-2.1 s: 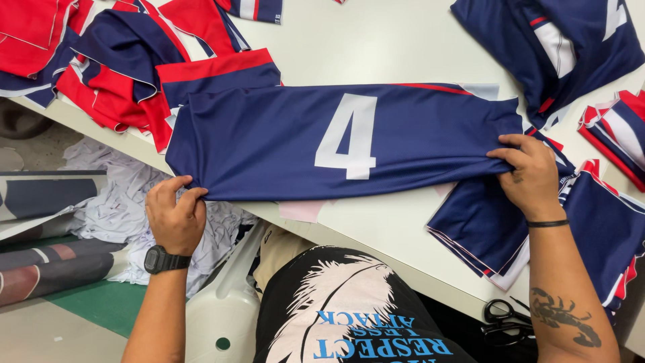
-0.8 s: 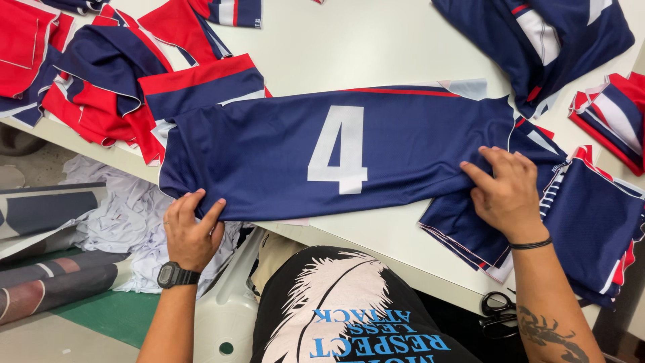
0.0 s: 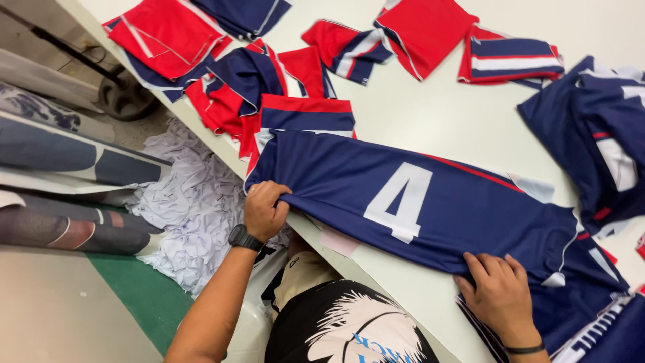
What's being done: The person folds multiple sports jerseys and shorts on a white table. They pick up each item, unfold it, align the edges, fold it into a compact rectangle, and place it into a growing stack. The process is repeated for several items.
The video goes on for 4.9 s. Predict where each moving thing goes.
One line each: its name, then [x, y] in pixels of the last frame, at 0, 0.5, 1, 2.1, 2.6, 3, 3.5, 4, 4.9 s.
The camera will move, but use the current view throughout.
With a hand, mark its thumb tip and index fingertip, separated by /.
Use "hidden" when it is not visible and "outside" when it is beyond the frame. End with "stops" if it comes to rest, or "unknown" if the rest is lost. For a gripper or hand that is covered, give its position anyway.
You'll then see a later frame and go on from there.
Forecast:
navy jersey with number 4: [403, 202] [400, 199] [405, 201] [419, 177] [412, 128] [430, 120] [421, 172] [393, 181] [397, 230]
left hand: [281, 200]/[287, 194] [282, 194]/[287, 189] [326, 203]/[322, 189] [323, 151]/[324, 143] [318, 45]/[314, 36] [312, 26]/[307, 19] [219, 72]/[227, 61] [304, 82]/[300, 88] [412, 188]/[445, 195]
right hand: [459, 278]/[467, 254] [469, 273]/[469, 259] [453, 273]/[473, 257] [511, 228]/[511, 218] [565, 159]/[585, 147] [614, 133]/[618, 127] outside [561, 162]/[554, 160] [418, 256]/[427, 259]

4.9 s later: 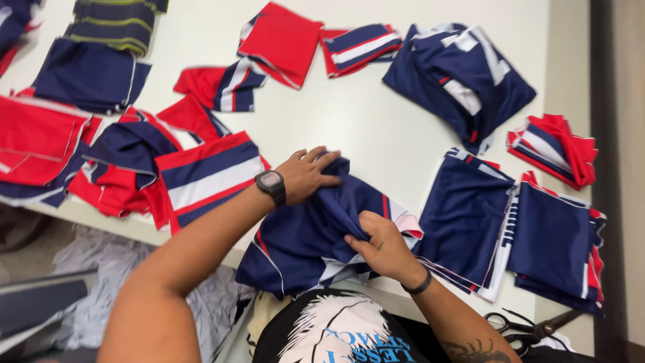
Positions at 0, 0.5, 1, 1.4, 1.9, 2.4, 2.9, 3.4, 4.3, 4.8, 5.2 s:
navy jersey with number 4: [322, 227] [354, 88] [393, 69] [336, 219] [353, 178] [344, 176] [351, 211] [300, 43] [320, 204] [327, 191] [329, 190]
left hand: [318, 186]/[346, 178] [273, 36]/[247, 12] [278, 75]/[268, 53] [265, 287]/[268, 255] [278, 157]/[263, 139] [302, 199]/[279, 189] [292, 215]/[282, 189] [229, 40]/[230, 31] [273, 211]/[270, 197] [310, 226]/[308, 197] [312, 190]/[309, 165]
right hand: [347, 239]/[355, 237] [457, 51]/[458, 42] [540, 36]/[513, 26] [408, 269]/[394, 257] [409, 152]/[408, 125] [356, 212]/[362, 185] [331, 174]/[318, 171] [344, 27]/[341, 6] [364, 207]/[358, 181] [321, 220]/[324, 182] [328, 251]/[335, 212]

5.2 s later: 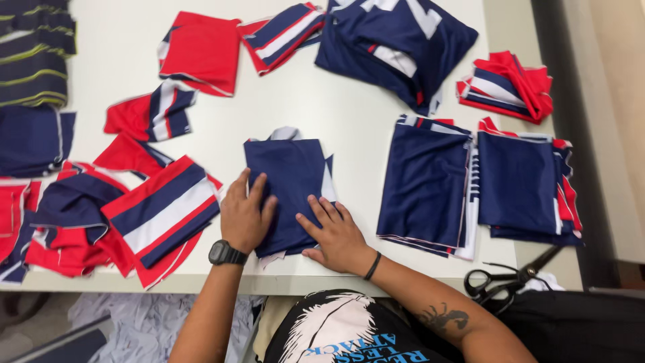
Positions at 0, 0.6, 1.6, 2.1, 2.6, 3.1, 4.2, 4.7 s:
navy jersey with number 4: [288, 194] [322, 166] [284, 121] [290, 105] [298, 80] stops
navy jersey with number 2: [398, 42] [398, 42] [398, 42] [398, 42] [391, 45] [389, 45] [338, 172] [349, 188]
left hand: [272, 199]/[261, 175] [310, 183]/[306, 152] [291, 174]/[280, 144] [285, 173]/[273, 148] [290, 175]/[280, 151] [283, 174]/[277, 156] [275, 232]/[278, 212] [249, 200]/[257, 179]
right hand: [304, 254]/[299, 214] [336, 250]/[344, 217] [298, 140]/[307, 102] [295, 163]/[314, 127] [354, 54]/[375, 30] [425, 4]/outside [333, 267]/[327, 253] [418, 221]/[418, 215]

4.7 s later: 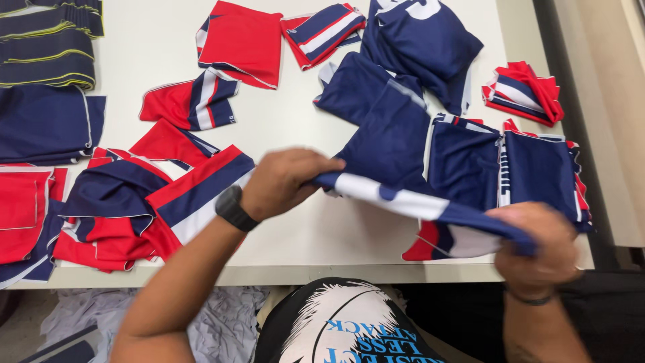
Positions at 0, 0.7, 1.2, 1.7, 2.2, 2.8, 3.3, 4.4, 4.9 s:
navy jersey with number 2: [408, 182] [370, 164] [353, 167] [352, 173] [354, 176] [352, 171] [353, 170] [352, 144] [345, 146]
left hand: [323, 184]/[343, 163] [331, 86]/[330, 74] [320, 82]/[311, 74] [322, 83]/[309, 74] [319, 91]/[309, 95] [318, 88]/[311, 86] [317, 82]/[308, 76] [335, 39]/[325, 44] [334, 60]/[341, 53]
right hand: [498, 216]/[502, 211] [467, 89]/[469, 106] [418, 105]/[419, 116] [410, 98]/[412, 106] [402, 128]/[408, 136] [412, 119]/[409, 122] [415, 114]/[428, 103] [392, 94]/[394, 80] [360, 102]/[345, 78]

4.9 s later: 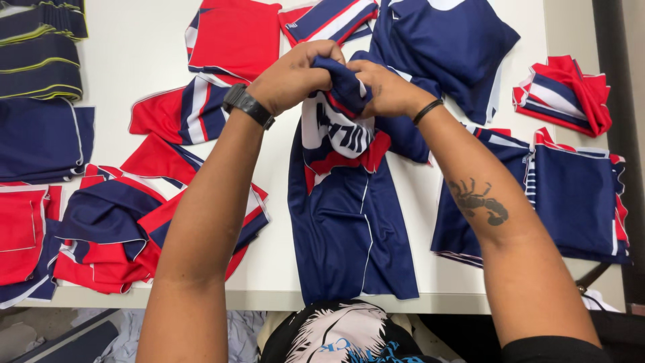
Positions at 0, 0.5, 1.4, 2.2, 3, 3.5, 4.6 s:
navy jersey with number 2: [348, 166] [325, 128] [326, 218] [372, 118] [356, 182] [366, 189] [355, 193]
left hand: [329, 79]/[336, 71] [265, 58]/[265, 43] [305, 186]/[301, 149] [340, 118]/[332, 83] [337, 188]/[313, 168] [339, 180]/[319, 166] [318, 213]/[310, 199]
right hand: [365, 115]/[346, 89] [393, 69]/[398, 55] [352, 212]/[360, 197] [363, 116]/[381, 75] [374, 138]/[392, 109] unknown

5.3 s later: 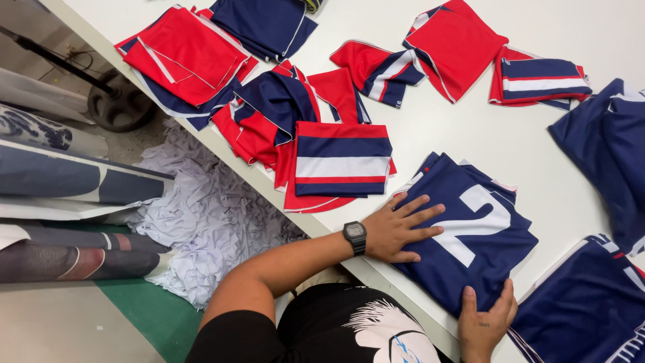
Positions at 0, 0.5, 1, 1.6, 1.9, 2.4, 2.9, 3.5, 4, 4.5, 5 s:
navy jersey with number 2: [464, 232] [472, 223] [492, 226] [474, 240] [460, 242] [448, 249] [447, 244] [451, 243] [456, 239] stops
navy jersey with curved white numeral: [610, 156] [610, 156] [610, 156] [610, 156] [610, 156] [610, 156] [610, 156] [610, 156] [636, 167] [644, 179] outside
left hand: [417, 258]/[438, 230] [443, 259]/[448, 223] [479, 235]/[496, 204] [463, 217]/[452, 180] [445, 226]/[432, 203] [430, 229]/[419, 216] [429, 222]/[414, 214] [432, 218]/[419, 206] [432, 217]/[417, 207] [431, 214]/[419, 201] [433, 214]/[420, 201]
right hand: [467, 291]/[510, 283] [448, 334]/[469, 328] [449, 331]/[472, 330] [484, 279]/[486, 281] [496, 287]/[480, 282] [455, 271]/[453, 262] [471, 269]/[460, 262] [609, 232]/outside outside outside outside

